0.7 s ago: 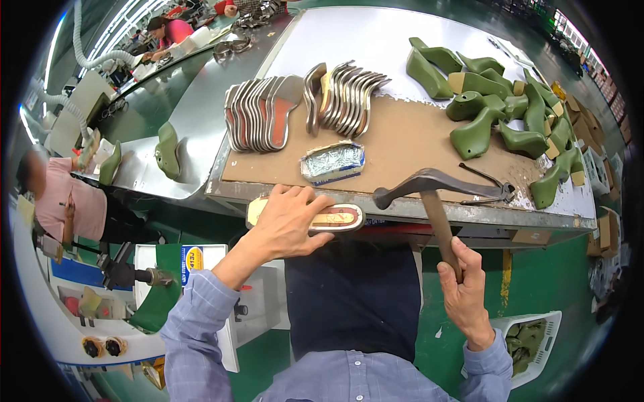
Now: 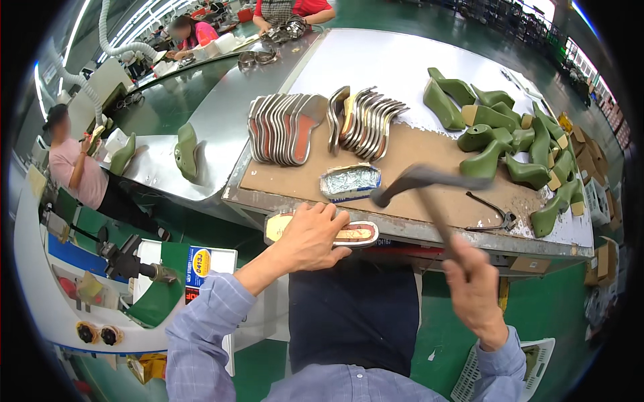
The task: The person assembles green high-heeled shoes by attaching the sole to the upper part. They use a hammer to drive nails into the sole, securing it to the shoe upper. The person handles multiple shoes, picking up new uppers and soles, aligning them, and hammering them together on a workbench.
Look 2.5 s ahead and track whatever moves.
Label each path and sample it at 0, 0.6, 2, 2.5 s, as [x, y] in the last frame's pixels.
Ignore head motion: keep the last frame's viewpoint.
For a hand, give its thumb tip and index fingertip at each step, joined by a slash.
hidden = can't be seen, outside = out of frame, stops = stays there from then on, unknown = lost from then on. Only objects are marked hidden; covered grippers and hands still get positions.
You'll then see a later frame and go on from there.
claw hammer with wooden handle: [432, 206] [427, 245] [399, 241] [438, 178]
green shoe last with sole: [324, 230] [326, 230] [326, 230] [301, 142]
left hand: [347, 251]/[344, 224] [349, 250]/[345, 221] [351, 250]/[349, 200] [305, 169]/[284, 131]
right hand: [452, 267]/[460, 242] [427, 285]/[435, 266] [413, 280]/[418, 255] [450, 215]/[447, 201]

